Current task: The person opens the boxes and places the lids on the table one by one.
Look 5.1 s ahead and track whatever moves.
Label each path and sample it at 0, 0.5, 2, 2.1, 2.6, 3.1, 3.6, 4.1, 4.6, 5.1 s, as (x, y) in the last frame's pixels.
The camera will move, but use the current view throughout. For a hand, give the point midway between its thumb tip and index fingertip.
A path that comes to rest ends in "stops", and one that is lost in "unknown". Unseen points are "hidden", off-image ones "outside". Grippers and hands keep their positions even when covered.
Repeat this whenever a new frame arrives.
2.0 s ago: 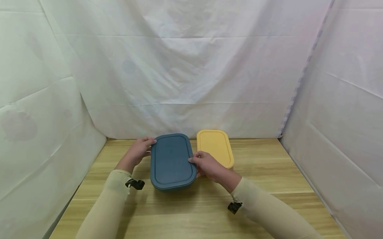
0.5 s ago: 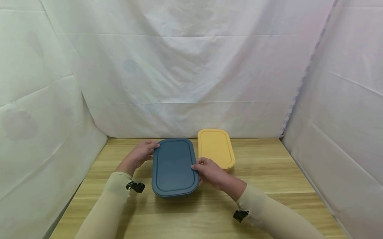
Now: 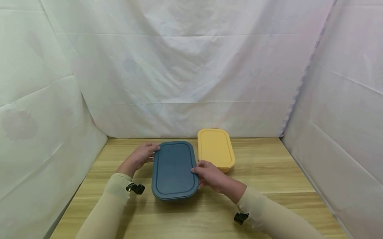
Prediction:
dark blue lidded box: (175, 170) (175, 171) (178, 178) (178, 178) (179, 179) stops
left hand: (159, 149) (160, 151) (163, 157) (163, 157) stops
right hand: (194, 172) (194, 174) (197, 180) stops

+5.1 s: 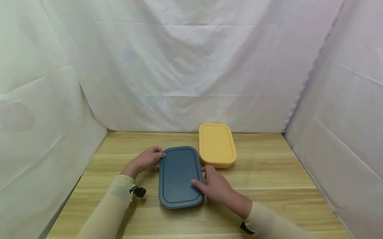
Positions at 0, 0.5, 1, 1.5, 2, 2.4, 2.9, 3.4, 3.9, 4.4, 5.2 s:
right hand: (197, 178) (193, 179) (190, 181) stops

